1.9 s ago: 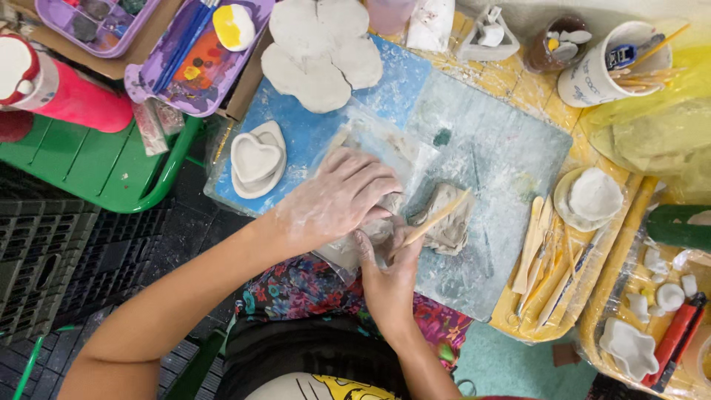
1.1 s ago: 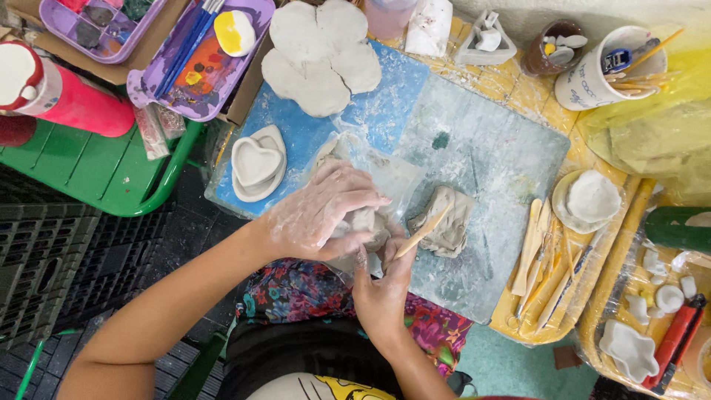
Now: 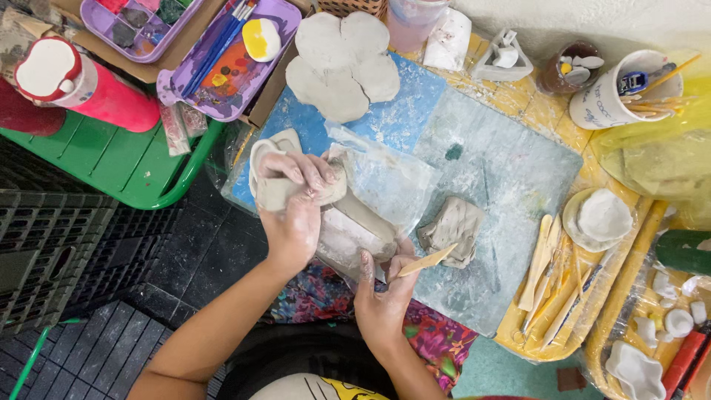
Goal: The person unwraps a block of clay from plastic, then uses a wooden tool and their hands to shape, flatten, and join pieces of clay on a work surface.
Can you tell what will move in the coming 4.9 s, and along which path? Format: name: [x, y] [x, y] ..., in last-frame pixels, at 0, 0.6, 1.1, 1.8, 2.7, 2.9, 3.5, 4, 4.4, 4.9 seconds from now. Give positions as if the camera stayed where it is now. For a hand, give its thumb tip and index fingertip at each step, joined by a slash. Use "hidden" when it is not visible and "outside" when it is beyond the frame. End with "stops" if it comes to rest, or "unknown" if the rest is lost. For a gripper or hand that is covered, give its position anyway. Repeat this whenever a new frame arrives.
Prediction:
wooden modeling knife: [427, 261] [433, 255] [446, 239] [430, 193] [444, 145] [458, 167] [505, 202] [452, 250] [410, 281] [408, 285]
plastic-wrapped clay block: [355, 233] [349, 235] [351, 232] [351, 234] [366, 239] [373, 245] [409, 235] [400, 231] [417, 239] [410, 230]
thick clay strip: [302, 187] [275, 178] [288, 174] [317, 208] [365, 212] [357, 209] [406, 165] [403, 163] [389, 197] [371, 238]
left hand: [322, 187]/[297, 178] [257, 177]/[251, 164] [279, 159]/[284, 141] [340, 226]/[337, 166] [365, 234]/[379, 199] [368, 228]/[381, 197] [418, 190]/[426, 112] [421, 188]/[429, 154] [396, 227]/[466, 190] [366, 237]/[404, 224]
right hand: [364, 259]/[388, 266] [367, 260]/[391, 264] [374, 246]/[412, 222] [370, 243]/[414, 224] [401, 193]/[430, 175] [412, 206]/[447, 194] [457, 229]/[483, 222] [427, 253]/[446, 235] [416, 267]/[425, 264] [378, 268]/[413, 269]

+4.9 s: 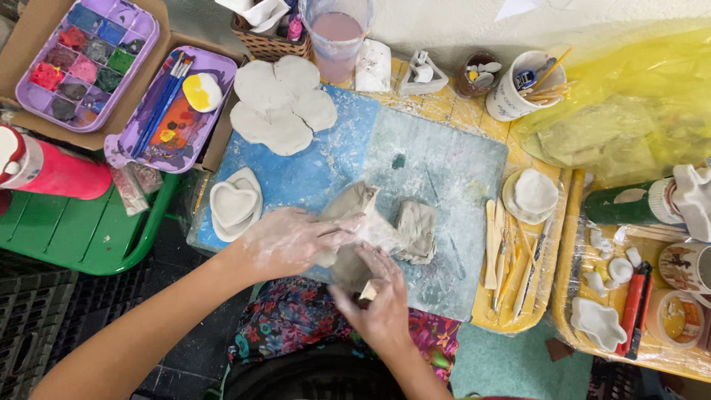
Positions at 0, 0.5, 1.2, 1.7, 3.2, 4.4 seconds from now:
wooden modeling knife: [368, 291] [341, 267] [375, 272] outside [469, 149] [494, 146]
plastic-wrapped clay block: [358, 239] [352, 236] [363, 241] [621, 174] [598, 142] [598, 142]
thick clay strip: [325, 256] [319, 257] [308, 260] [426, 201] [373, 155] [391, 148]
left hand: [321, 256]/[352, 236] [306, 251]/[337, 226] [334, 261]/[346, 221] [463, 210]/[469, 182] [371, 122]/[394, 109] [385, 133]/[398, 112]
right hand: [339, 283]/[368, 273] [334, 275]/[363, 255] [371, 257]/[390, 258] [586, 195]/[675, 200] [475, 170]/[489, 152] [462, 52]/outside

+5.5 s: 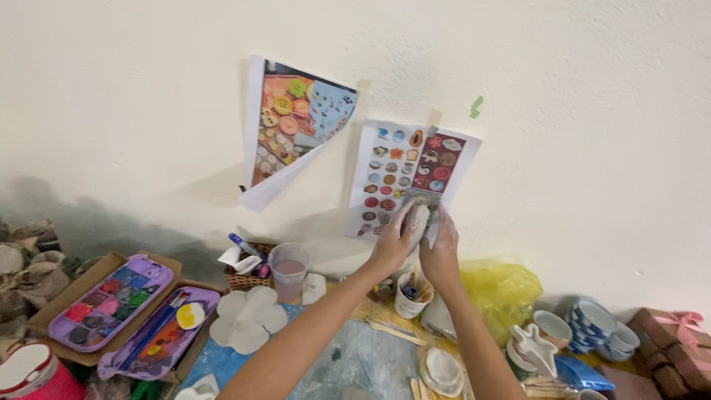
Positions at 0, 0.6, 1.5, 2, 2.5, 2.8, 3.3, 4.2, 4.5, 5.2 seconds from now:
thick clay strip: [418, 222] [427, 221] [403, 282] [390, 315] [367, 338] [361, 334] [360, 347] stops
squarish clay slab: [355, 394] [355, 394] [355, 394] [355, 394] [355, 394] [355, 394] [360, 385] [364, 393] outside [354, 373]
printed sheet with rows of button designs: [409, 181] [412, 188] [415, 192] [414, 186] [371, 240] [371, 240] [371, 240] [371, 240] [371, 240] hidden
left hand: [414, 223]/[411, 204] [432, 220]/[422, 200] [423, 266]/[415, 213] [398, 294]/[404, 298] [374, 329]/[378, 313] [370, 335]/[372, 322] outside/[353, 363] outside/[341, 363] outside/[352, 374] [331, 358]/[362, 356]
right hand: [424, 239]/[445, 207] [434, 251]/[440, 214] [437, 255]/[443, 215] [432, 276]/[427, 246] [382, 328]/[386, 314] [386, 367]/[387, 352] outside/[381, 384] outside/[403, 396] outside outside/[393, 399]

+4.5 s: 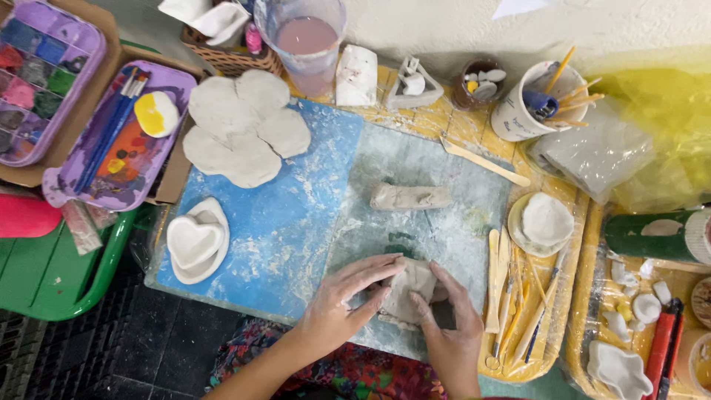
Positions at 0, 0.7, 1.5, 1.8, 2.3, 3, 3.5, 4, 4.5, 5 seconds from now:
squarish clay slab: [407, 291] [398, 274] [413, 286] [409, 285] stops
left hand: [390, 295]/[396, 254] [362, 232]/[415, 223] [384, 273]/[389, 229] [387, 300]/[384, 258] [385, 296]/[388, 266] [388, 302]/[394, 259] [383, 297]/[387, 255] [369, 296]/[378, 259] [368, 297]/[379, 261] [366, 296]/[373, 259]
right hand: [413, 303]/[439, 267] [430, 301]/[453, 282] [392, 307]/[435, 274] [436, 284]/[452, 261] [406, 289]/[408, 256] [404, 297]/[410, 262] [418, 296]/[418, 260] [412, 306]/[410, 274] [405, 316]/[409, 285] [404, 311]/[404, 282]

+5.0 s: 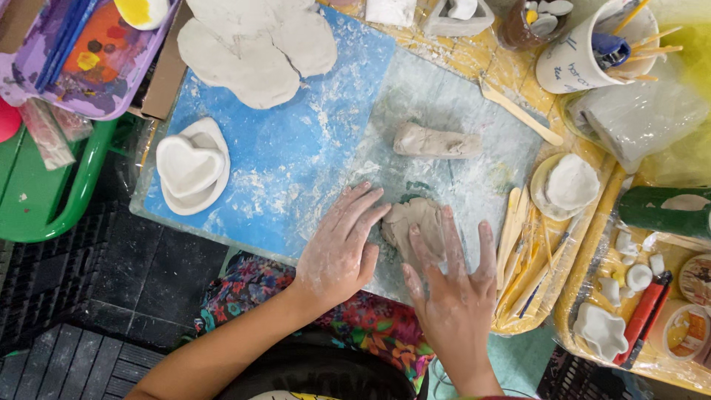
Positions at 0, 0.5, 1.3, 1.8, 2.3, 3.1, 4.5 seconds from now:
left hand: [370, 241]/[385, 204] [367, 242]/[380, 193] [364, 242]/[376, 191] [356, 243]/[371, 194] [358, 241]/[372, 193] [369, 286]/[375, 226] [376, 310]/[383, 233]
right hand: [409, 261]/[414, 232] [400, 259]/[402, 226] [401, 271]/[406, 239] [384, 244]/[426, 213] [399, 237]/[436, 218] [429, 238]/[456, 208] [448, 240]/[463, 211]

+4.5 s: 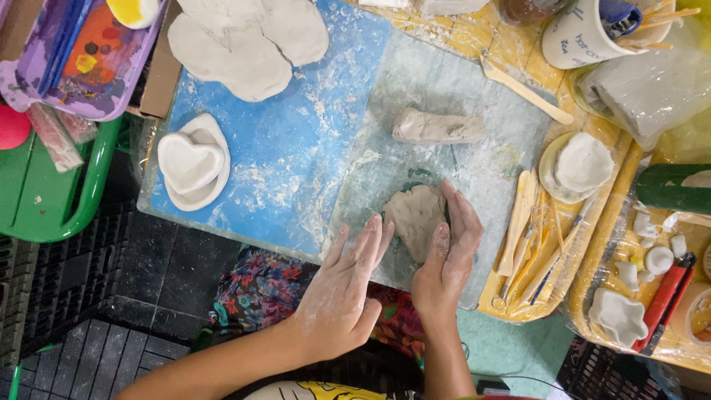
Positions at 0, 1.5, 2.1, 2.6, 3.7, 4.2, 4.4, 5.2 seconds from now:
squarish clay slab: [416, 220] [418, 225] [425, 232] [427, 231] [414, 223] [420, 226] [428, 236] [429, 233]
left hand: [373, 300]/[374, 224] [374, 277]/[398, 236] [404, 238]/[439, 185] [414, 221]/[446, 174] [391, 207]/[439, 176] [396, 215]/[443, 178] [413, 222]/[462, 189] [405, 218]/[451, 185]
right hand: [443, 228]/[457, 198] [426, 252]/[434, 246] [414, 279]/[440, 252] [407, 283]/[431, 260] [406, 236]/[439, 196] [408, 260]/[423, 225] [422, 271]/[429, 248] [518, 158]/[543, 123]

